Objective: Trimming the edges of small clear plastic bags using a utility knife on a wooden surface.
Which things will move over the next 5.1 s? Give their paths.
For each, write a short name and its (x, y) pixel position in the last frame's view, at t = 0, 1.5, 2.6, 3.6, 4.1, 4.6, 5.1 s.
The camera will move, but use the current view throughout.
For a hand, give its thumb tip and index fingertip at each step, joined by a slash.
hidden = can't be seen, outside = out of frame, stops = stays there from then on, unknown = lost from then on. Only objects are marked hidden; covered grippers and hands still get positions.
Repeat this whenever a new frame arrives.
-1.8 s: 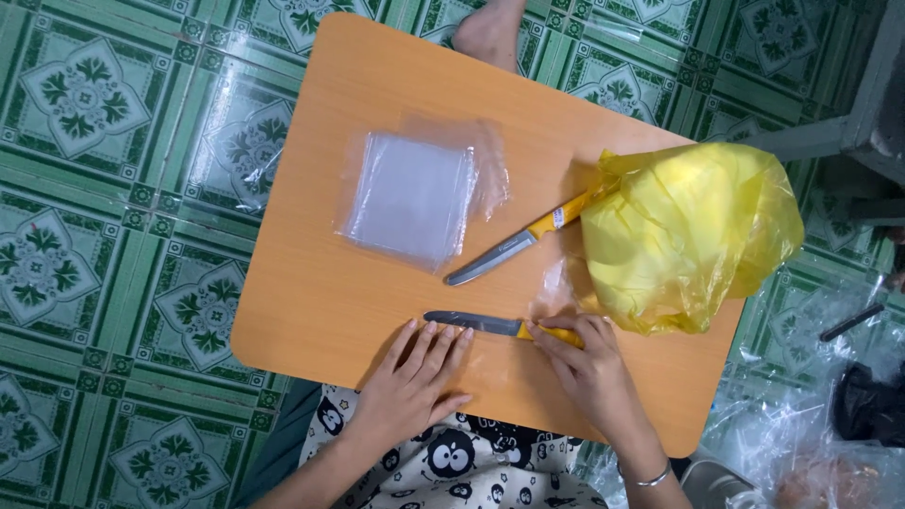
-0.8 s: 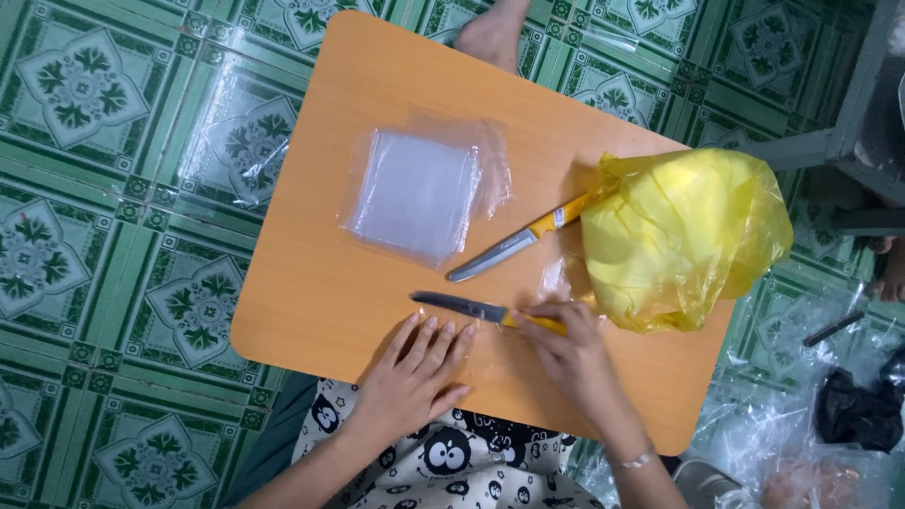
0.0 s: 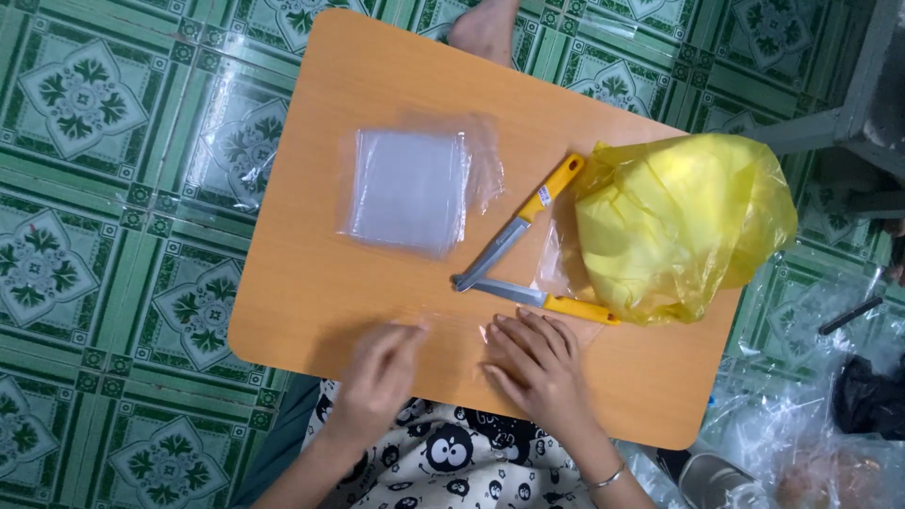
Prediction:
yellow-handled utility knife: (540, 300) (540, 300) (540, 300) (540, 300) (577, 328) (496, 316) (460, 308)
small clear plastic bag: (455, 346) (475, 361) (712, 273) (670, 371) hidden hidden hidden
small clear plastic bag: (563, 280) (563, 280) (563, 280) (563, 280) (563, 280) (563, 280) (577, 326)
left hand: (413, 355)/(420, 325) (452, 373)/(487, 325) (406, 208)/(347, 131) (558, 407)/(564, 342) (561, 375)/(594, 354) (507, 347)/(528, 314) (593, 391)/(604, 330)
right hand: (484, 367)/(492, 327) (557, 390)/(564, 351) (715, 283)/(724, 267) (682, 377)/(681, 369) (706, 410)/(710, 388) (694, 358)/(695, 351) (689, 346)/(690, 341)

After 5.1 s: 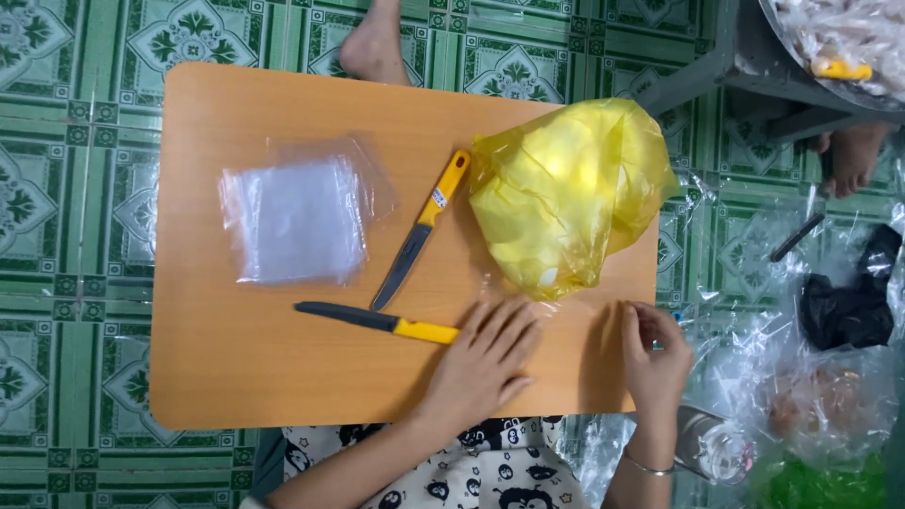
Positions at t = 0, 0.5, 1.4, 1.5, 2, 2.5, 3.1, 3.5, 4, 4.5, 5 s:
small clear plastic bag: (512, 318) (475, 330) (600, 357) (605, 365) (415, 321) (586, 328) (600, 326) (584, 322) (440, 327) (414, 262) (414, 262)
small clear plastic bag: hidden hidden (291, 226) (287, 228) (267, 255) (296, 300) (364, 301) (370, 309) (290, 336) (382, 395) (434, 393)
left hand: (537, 379)/(535, 317) (386, 295)/(347, 240) (331, 267)/(306, 223) (330, 261)/(296, 222) (241, 271)/(249, 244) (268, 318)/(270, 293) (332, 334)/(334, 310) (351, 327)/(351, 301) (255, 352)/(252, 334) (359, 393)/(363, 379) (376, 392)/(398, 382)
right hand: (629, 313)/(631, 308) (624, 321)/(648, 292) (701, 367)/(698, 359) (672, 361)/(677, 348) (457, 300)/(452, 296) (622, 332)/(620, 321) (618, 350)/(627, 360) (604, 344)/(612, 358) (466, 305)/(485, 257) (416, 374)/(410, 365) (467, 384)/(461, 367)

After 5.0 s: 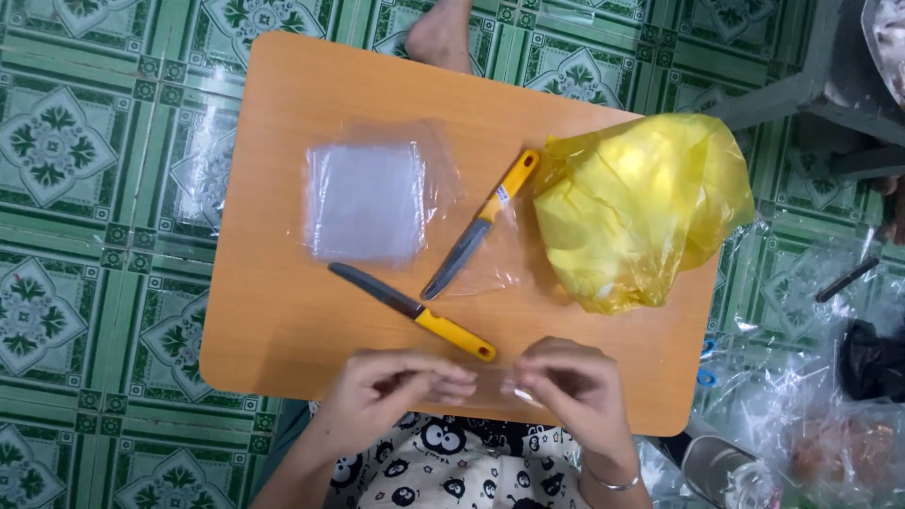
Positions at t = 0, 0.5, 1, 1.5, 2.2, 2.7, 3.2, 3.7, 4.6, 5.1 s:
yellow-handled utility knife: (416, 312) (416, 312) (416, 312) (416, 312) (416, 312) (416, 312) (427, 306) (507, 376) (506, 346) (510, 339)
small clear plastic bag: (491, 389) (506, 398) (506, 396) (513, 394) (493, 411) (446, 426) (415, 352) (434, 330) (456, 350) (454, 347)
left hand: (436, 380)/(459, 373) (452, 403)/(456, 360) (473, 419)/(481, 372) (489, 401)/(494, 386) (443, 421)/(445, 414) (387, 423)/(397, 412) (379, 353)/(391, 343) (395, 324)/(394, 320) (460, 377)/(457, 329) (465, 384)/(464, 337)
right hand: (521, 384)/(519, 366) (531, 421)/(536, 376) (516, 401)/(508, 388) (522, 400)/(515, 388) (548, 413)/(542, 399) (500, 417)/(501, 417) (458, 327)/(461, 309) (544, 402)/(540, 373) (540, 373)/(540, 347) (545, 363)/(540, 335)

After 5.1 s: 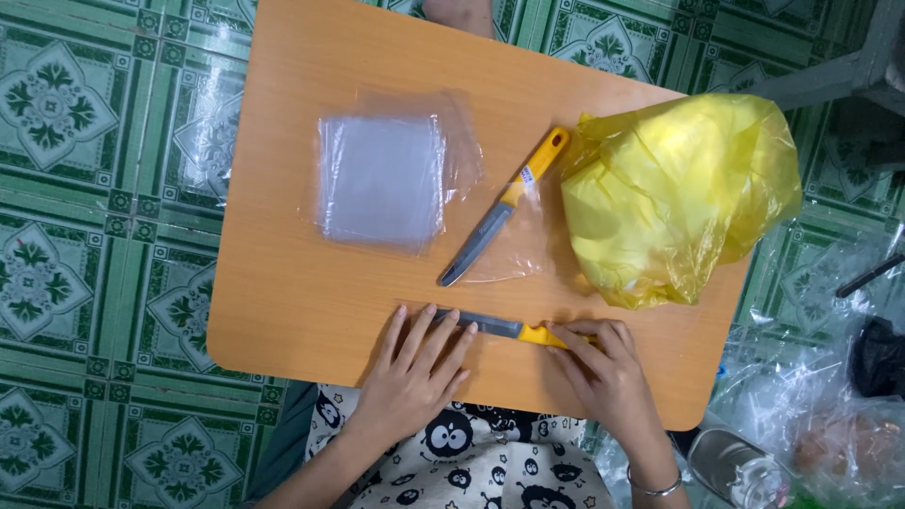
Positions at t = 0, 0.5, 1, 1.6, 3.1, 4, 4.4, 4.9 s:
yellow-handled utility knife: (519, 331) (521, 327) (529, 328) (549, 331) (489, 316) (530, 309) stops
left hand: (469, 375)/(471, 327) (475, 381)/(473, 326) (476, 380)/(474, 327) (474, 379)/(474, 326) (471, 375)/(472, 324) (476, 378)/(477, 328) (475, 378)/(474, 347) (475, 376)/(471, 331)
right hand: (554, 356)/(550, 327) (558, 352)/(551, 322) (568, 351)/(559, 321) (587, 356)/(578, 325) (528, 333)/(518, 307) (570, 339)/(564, 309) (530, 361)/(539, 317) (537, 334)/(541, 291)

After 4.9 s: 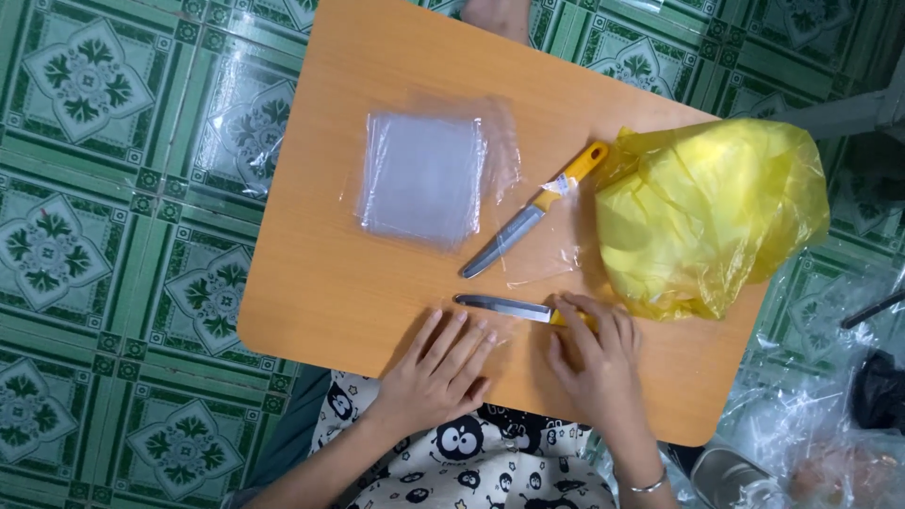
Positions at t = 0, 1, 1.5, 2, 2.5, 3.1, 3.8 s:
yellow-handled utility knife: (547, 315) (505, 361) (504, 331) (505, 326) (506, 320) (504, 314) (488, 292)
small clear plastic bag: (474, 336) (462, 323) (468, 331) (467, 330) (468, 333) (470, 333) (477, 343)
left hand: (490, 378)/(491, 333) (424, 327)/(440, 294) (424, 337)/(441, 300) (433, 344)/(432, 310) (434, 347)/(429, 310) (434, 349)/(438, 307) (425, 371)/(443, 341)
right hand: (554, 339)/(561, 297) (534, 388)/(523, 360) (530, 360)/(520, 330) (532, 354)/(521, 324) (533, 348)/(522, 320) (531, 338)/(520, 310) (524, 325)/(524, 315)

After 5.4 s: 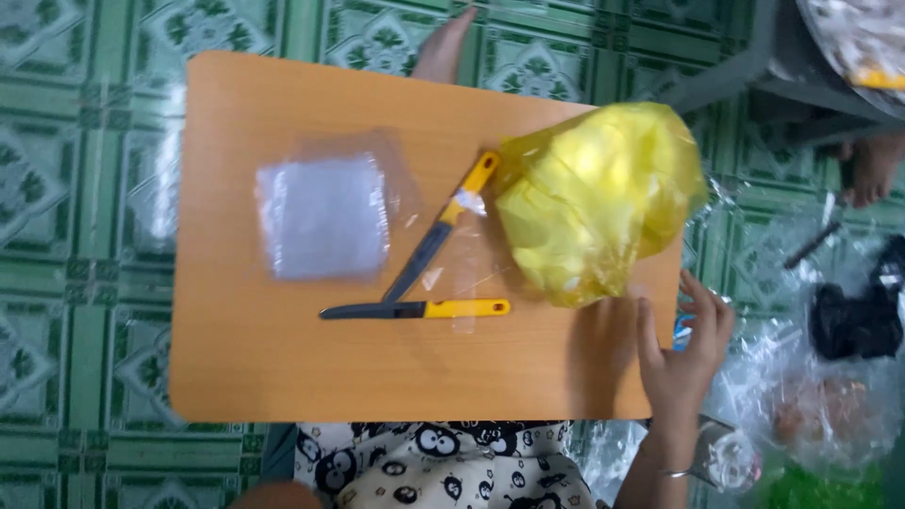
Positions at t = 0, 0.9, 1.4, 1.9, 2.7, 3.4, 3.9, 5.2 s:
small clear plastic bag: (460, 262) (464, 265) (448, 281) (456, 318) (473, 319) (470, 319) (465, 317) (462, 335)
right hand: (638, 307)/(673, 280) (435, 316)/(444, 261) (427, 333)/(428, 287) (462, 320)/(491, 258) (496, 305)/(485, 290) (484, 326)/(479, 307) (485, 314)/(483, 291) (505, 338)/(495, 333)

